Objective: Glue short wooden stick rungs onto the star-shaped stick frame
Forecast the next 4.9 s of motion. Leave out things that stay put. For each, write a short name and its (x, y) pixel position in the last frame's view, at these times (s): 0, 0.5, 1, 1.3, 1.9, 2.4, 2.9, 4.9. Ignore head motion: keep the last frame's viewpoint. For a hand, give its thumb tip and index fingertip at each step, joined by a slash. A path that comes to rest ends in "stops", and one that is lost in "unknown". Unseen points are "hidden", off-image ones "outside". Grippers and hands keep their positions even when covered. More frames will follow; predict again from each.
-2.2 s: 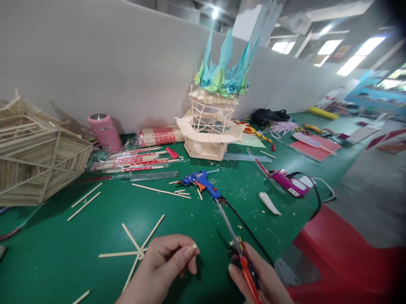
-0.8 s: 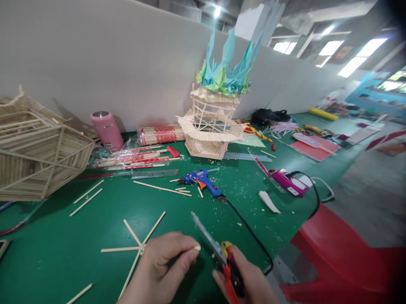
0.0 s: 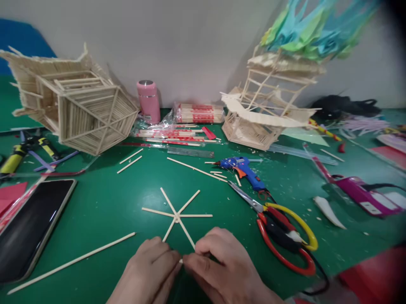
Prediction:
short wooden stick rung: (181, 261) (176, 232) (176, 227) (177, 225) stops
left hand: (177, 261)/(182, 273) (166, 235)/(171, 236) (166, 234)/(170, 241) (167, 236)/(171, 238) (165, 235)/(173, 232) stops
right hand: (192, 261)/(189, 268) (184, 234)/(179, 239) (180, 225)/(178, 226) (182, 224)/(180, 224) (182, 223)/(178, 228) (183, 222)/(180, 228) (184, 222)/(180, 222) (180, 226)/(176, 225)

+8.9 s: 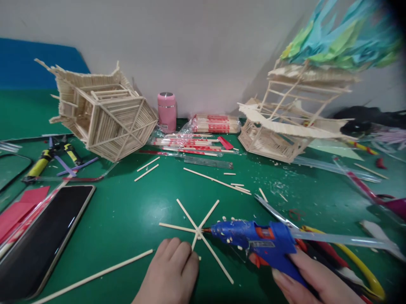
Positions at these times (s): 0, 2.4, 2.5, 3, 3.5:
left hand: (192, 257)/(195, 262) (195, 265)/(196, 275) stops

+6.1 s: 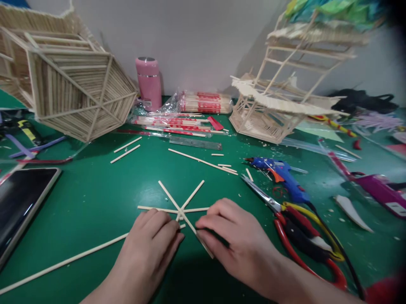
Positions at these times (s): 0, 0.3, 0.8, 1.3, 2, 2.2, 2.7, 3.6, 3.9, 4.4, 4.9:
left hand: (178, 231)/(182, 233) (172, 232)/(177, 237) (169, 229)/(173, 242) (169, 229)/(172, 243) (171, 231)/(177, 234) (171, 230)/(175, 236) (171, 231)/(175, 241) (172, 226)/(174, 242) (172, 228)/(173, 242) (174, 226)/(173, 240) (175, 227)/(173, 243)
right hand: (202, 227)/(197, 229) (184, 228)/(187, 237) (184, 225)/(183, 233) (182, 220)/(186, 228) (189, 224)/(191, 225) (188, 223)/(191, 227) stops

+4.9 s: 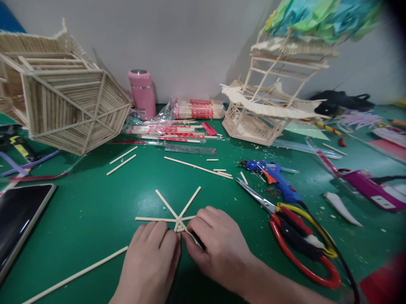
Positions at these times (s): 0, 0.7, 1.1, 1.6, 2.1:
left hand: (174, 237)/(172, 254) (170, 243)/(174, 243) (165, 244)/(172, 240) (162, 238)/(169, 233) (126, 221)/(132, 209)
right hand: (186, 230)/(192, 238) (243, 205)/(241, 201) (263, 172)/(258, 170) (234, 169)/(230, 169) unknown

